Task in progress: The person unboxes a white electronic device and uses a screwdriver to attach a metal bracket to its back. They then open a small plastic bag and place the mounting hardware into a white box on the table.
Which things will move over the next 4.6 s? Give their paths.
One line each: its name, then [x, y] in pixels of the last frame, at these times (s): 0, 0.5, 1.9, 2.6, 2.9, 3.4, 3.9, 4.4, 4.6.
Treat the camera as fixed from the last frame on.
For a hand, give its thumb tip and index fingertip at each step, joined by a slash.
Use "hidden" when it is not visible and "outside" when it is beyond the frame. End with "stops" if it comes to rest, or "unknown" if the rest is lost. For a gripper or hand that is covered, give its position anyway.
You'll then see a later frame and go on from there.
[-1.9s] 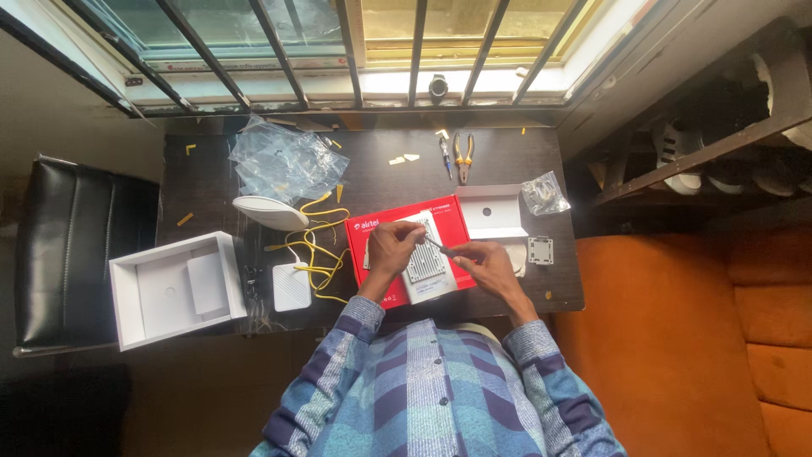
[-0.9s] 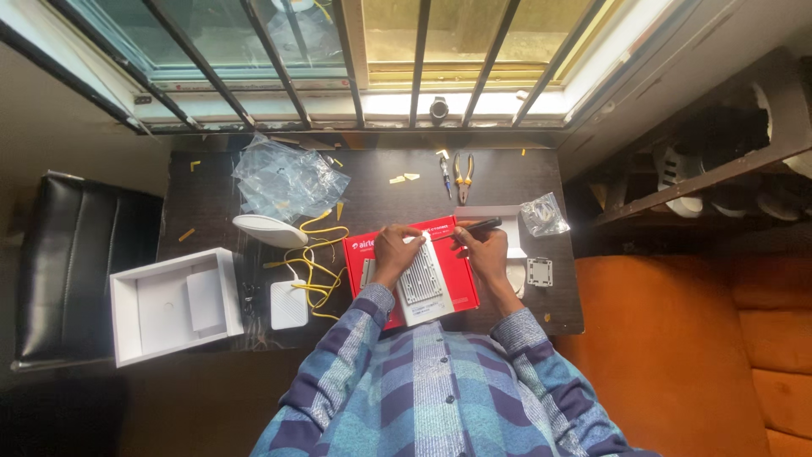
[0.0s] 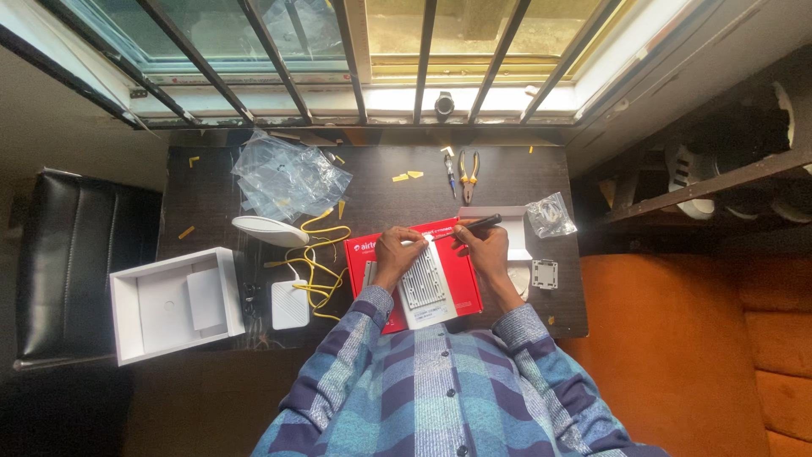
black-handled screwdriver: [468, 227] [464, 230] [442, 236] [440, 235] [438, 234] [441, 236] [440, 230] [437, 239] hidden
left hand: [424, 242]/[421, 243] [422, 242]/[420, 241] [422, 247]/[422, 239] [430, 237]/[433, 233] [432, 241]/[437, 236] [435, 246]/[429, 225] [440, 235]/[439, 226] [442, 241]/[431, 224] [441, 234]/[429, 226]
right hand: [458, 228]/[456, 225] [449, 231]/[452, 225] [435, 242]/[437, 232] [417, 243]/[443, 238] [438, 236]/[432, 222] [424, 227]/[452, 236] [444, 232]/[434, 213] [430, 220]/[451, 228] [431, 214]/[441, 229]

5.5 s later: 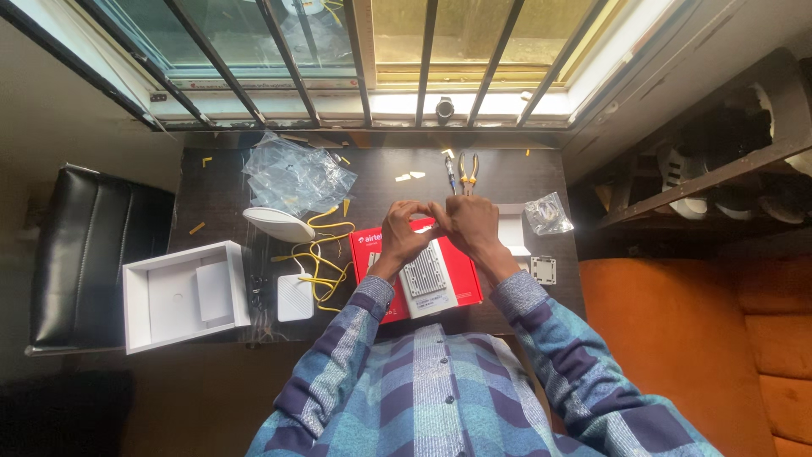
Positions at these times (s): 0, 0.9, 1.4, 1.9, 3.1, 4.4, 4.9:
left hand: [446, 229]/[432, 216] [433, 229]/[436, 212] [442, 227]/[433, 220] [432, 227]/[430, 209] [441, 233]/[425, 226] [425, 271]/[400, 217] [424, 271]/[399, 224]
right hand: [429, 205]/[449, 219] [430, 216]/[442, 215] [430, 199]/[449, 219] [426, 219]/[437, 215] [418, 218]/[443, 226] [431, 215]/[442, 215] [440, 221]/[443, 220]

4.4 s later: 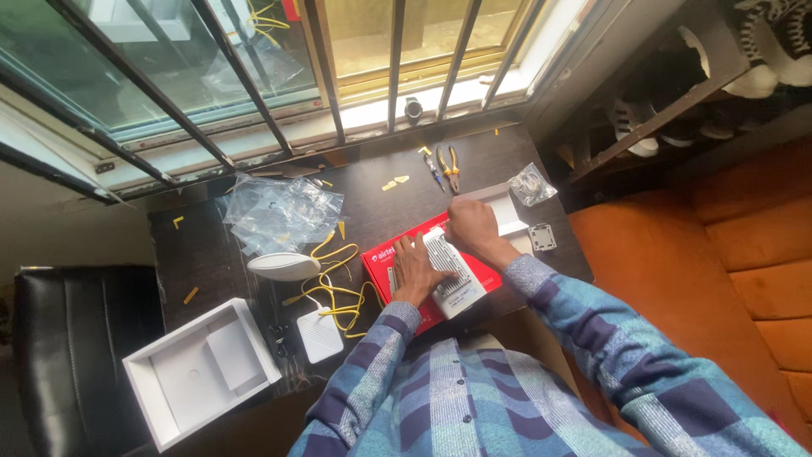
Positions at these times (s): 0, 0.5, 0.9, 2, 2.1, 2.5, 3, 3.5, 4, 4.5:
white electronic device with ribbed back: [449, 272] [451, 273] [457, 275] [453, 250] [454, 249] [462, 254] [450, 259] [448, 258] [448, 258] [447, 251]
black-handled screwdriver: hidden hidden hidden [489, 247] [486, 251] [475, 271] [481, 272] [480, 282] [479, 282] [489, 280]
left hand: [459, 279]/[417, 233] [457, 280]/[418, 241] [466, 281]/[425, 246] [450, 267]/[434, 258] [452, 271]/[433, 260] [431, 267]/[447, 260] [436, 264]/[448, 258] [424, 273]/[441, 261] [427, 272]/[439, 261] [434, 266]/[438, 258]
right hand: [450, 224]/[460, 221] [460, 228]/[462, 226] [464, 228]/[467, 224] [495, 247]/[485, 247] [491, 254]/[482, 252] [482, 275]/[476, 271] [484, 275]/[477, 272] [489, 282]/[483, 279] [489, 281]/[482, 280] [496, 286]/[489, 276]

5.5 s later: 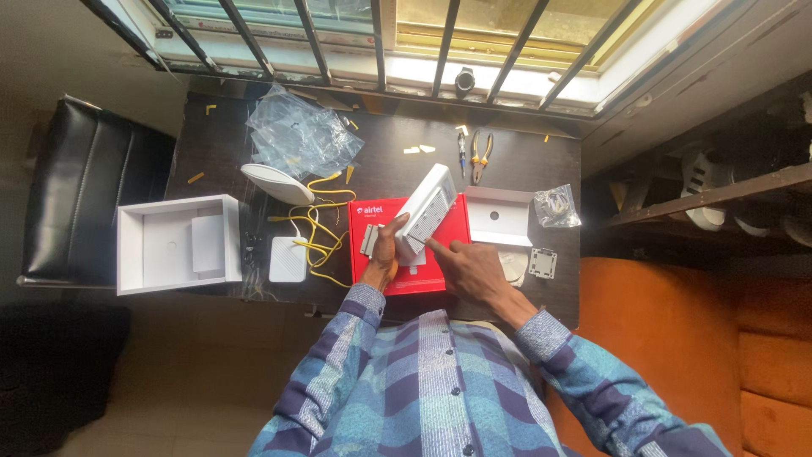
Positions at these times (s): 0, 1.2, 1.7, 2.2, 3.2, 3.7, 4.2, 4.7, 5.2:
white electronic device with ribbed back: [425, 213] [422, 208] [420, 209] [421, 208] [435, 239] [429, 214] [434, 229] [429, 235] [429, 238]
black-handled screwdriver: [431, 246] [423, 242] [422, 241] [425, 241] [477, 191] [483, 226] [470, 247] [466, 249] [475, 239]
left hand: [404, 214]/[419, 214] [404, 212]/[415, 205] [408, 214]/[412, 200] [406, 212]/[414, 202] [396, 216]/[418, 223] [394, 211]/[406, 207] [417, 232]/[412, 203] stops
right hand: [443, 264]/[430, 240] [432, 260]/[422, 239] [433, 257]/[421, 239] [430, 249]/[424, 236] [466, 197]/[464, 192] [474, 224]/[466, 222] [459, 256]/[456, 257] [455, 259]/[457, 257] [475, 241]/[467, 237]

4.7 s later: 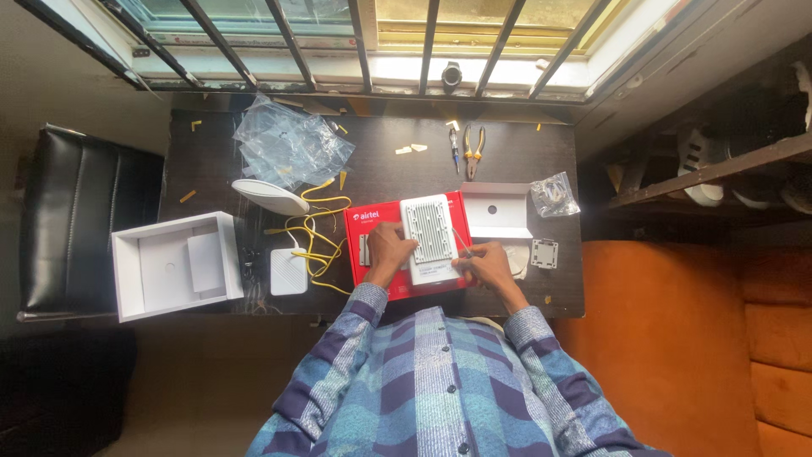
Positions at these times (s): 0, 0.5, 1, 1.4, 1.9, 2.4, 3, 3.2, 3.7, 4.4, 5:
black-handled screwdriver: [467, 251] [476, 240] [519, 256] [521, 259] [513, 245] [508, 238] [508, 245] stops
grey metal mounting bracket: [365, 250] [365, 250] [365, 250] [365, 250] [365, 250] [365, 250] [380, 248] [379, 249] [390, 236] [407, 250] [481, 241]
white cardboard insert with hole: [495, 211] [495, 211] [495, 211] [502, 207] [498, 191] stops
left hand: [413, 241]/[415, 229] [415, 236]/[407, 221] [446, 250]/[442, 240] [450, 249]/[444, 242] [447, 250]/[442, 243] [444, 246]/[442, 237] [365, 271]/[345, 216] [369, 269]/[344, 210] [386, 251]/[353, 188] [407, 264]/[388, 210] [438, 257]/[408, 208]
right hand: [456, 262]/[458, 259] [476, 241]/[467, 237] [511, 267]/[518, 261] [513, 257]/[521, 249] [507, 252]/[516, 243] [500, 239]/[504, 235] [444, 228]/[444, 223] [442, 230]/[444, 224] [431, 240]/[432, 236] [435, 248]/[435, 248] [495, 246]/[491, 244]

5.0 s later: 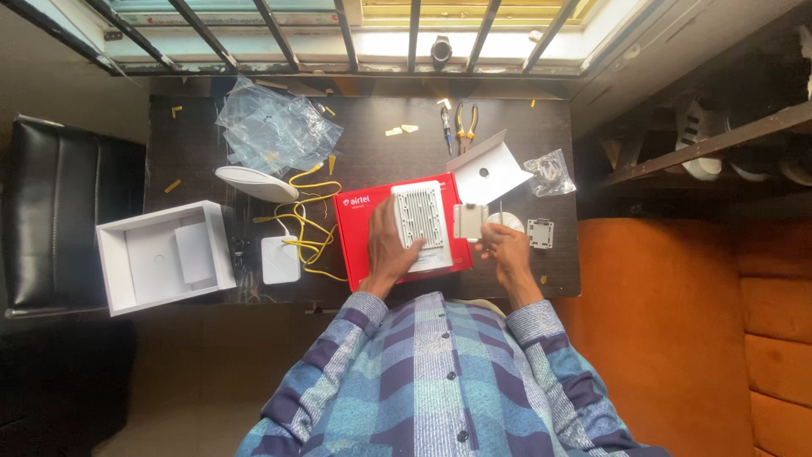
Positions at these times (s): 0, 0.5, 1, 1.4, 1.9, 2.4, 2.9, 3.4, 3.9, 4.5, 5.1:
grey metal mounting bracket: [471, 222] [473, 220] [471, 223] [465, 226] [450, 227] [421, 221] stops
left hand: [425, 242]/[392, 192] [413, 239]/[393, 215] [406, 227]/[390, 220] [408, 218]/[391, 220] [407, 216]/[392, 221] [407, 226]/[390, 222] [405, 223]/[392, 222] [406, 222]/[391, 222] [405, 223]/[391, 222] [407, 226]/[391, 222] [398, 222]/[392, 222]
right hand: [484, 229]/[480, 227] [489, 230]/[484, 226] [487, 232]/[482, 228] [480, 233]/[473, 231] [466, 235]/[463, 232] [437, 226]/[438, 225] [431, 228]/[441, 223] [423, 241]/[429, 221] [440, 224]/[446, 221] [440, 226]/[448, 221] [425, 227]/[428, 212]

